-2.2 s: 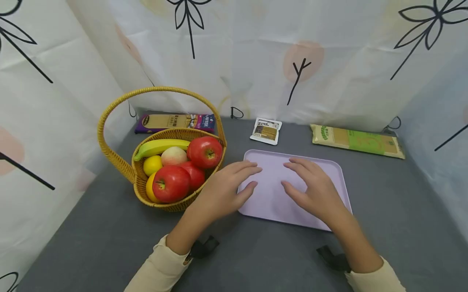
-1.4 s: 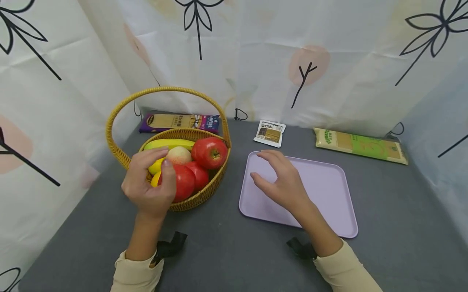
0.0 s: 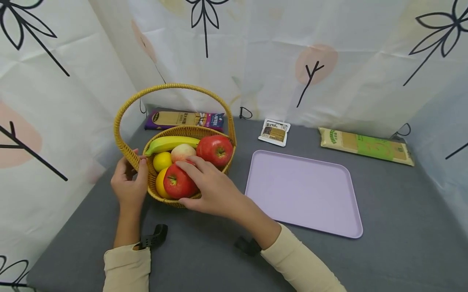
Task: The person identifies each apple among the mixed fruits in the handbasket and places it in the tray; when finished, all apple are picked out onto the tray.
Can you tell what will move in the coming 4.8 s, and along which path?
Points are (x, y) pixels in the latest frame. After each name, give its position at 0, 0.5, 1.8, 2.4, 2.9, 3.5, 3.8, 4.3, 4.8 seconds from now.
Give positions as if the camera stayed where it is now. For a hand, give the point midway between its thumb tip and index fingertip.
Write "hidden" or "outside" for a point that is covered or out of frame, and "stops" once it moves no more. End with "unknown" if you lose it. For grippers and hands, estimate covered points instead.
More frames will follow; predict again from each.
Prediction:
red apple: (180, 181) (182, 181) (210, 170) (227, 158) (246, 147) (262, 146) (264, 150) (266, 154) (266, 154)
right hand: (175, 184) (175, 182) (206, 169) (222, 156) (241, 144) (259, 143) (262, 147) (266, 151) (266, 148)

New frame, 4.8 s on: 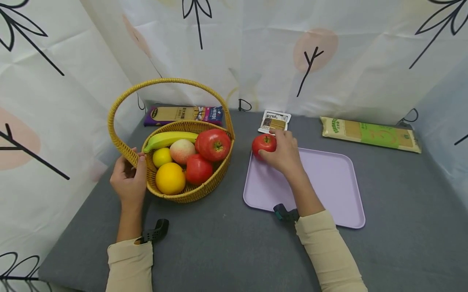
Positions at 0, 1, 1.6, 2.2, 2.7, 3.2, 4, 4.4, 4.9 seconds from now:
red apple: (214, 145) (212, 146) (213, 145) (216, 146) (223, 147) (229, 144) (251, 142) (271, 139) (295, 131)
right hand: (264, 141) (211, 146) (211, 145) (214, 146) (219, 145) (225, 142) (248, 140) (269, 136) (292, 129)

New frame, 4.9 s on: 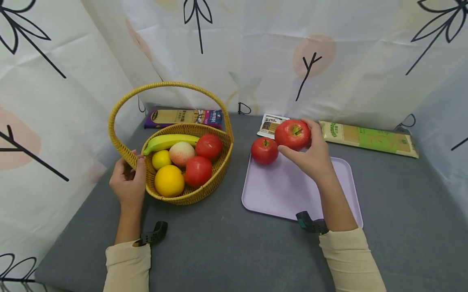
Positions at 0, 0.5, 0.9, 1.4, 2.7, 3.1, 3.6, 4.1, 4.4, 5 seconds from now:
red apple: (292, 135) (297, 139) (293, 148) (292, 153) stops
red apple: (208, 148) (208, 148) (208, 148) (208, 148) (208, 148) (208, 148) (204, 149) (201, 143) (198, 145) (205, 156)
right hand: (290, 133) (295, 136) (292, 146) (292, 151) (240, 153) (202, 150) (202, 150) (196, 142) (195, 144) (201, 155)

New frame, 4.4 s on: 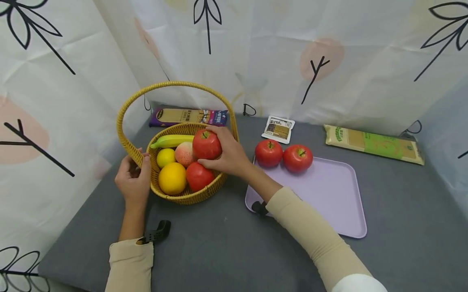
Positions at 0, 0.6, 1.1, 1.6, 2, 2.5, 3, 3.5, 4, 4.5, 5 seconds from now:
red apple: (207, 145) (211, 157) (210, 162) (209, 168) (211, 169) (214, 172) (221, 174) (229, 174) (240, 175) (250, 174) (259, 174)
right hand: (201, 143) (207, 155) unknown

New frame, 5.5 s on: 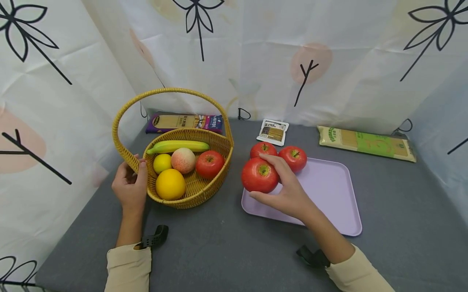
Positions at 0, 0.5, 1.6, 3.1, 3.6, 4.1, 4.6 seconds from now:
red apple: (260, 176) (263, 175) (282, 176) (305, 172) (319, 168) (326, 170) (320, 174)
right hand: (253, 175) (257, 175) (277, 173) (300, 168) (313, 163) (322, 162) (318, 168)

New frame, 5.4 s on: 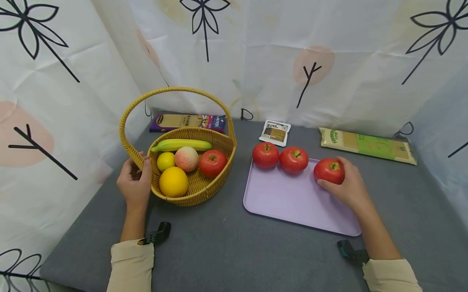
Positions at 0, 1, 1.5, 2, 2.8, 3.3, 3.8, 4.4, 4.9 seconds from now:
red apple: (329, 172) (318, 175) (318, 175) (320, 183) (323, 177) (322, 168) stops
right hand: (330, 170) (347, 165) (333, 168) (321, 179) (327, 178) (332, 172) (330, 178) (327, 180) (331, 176)

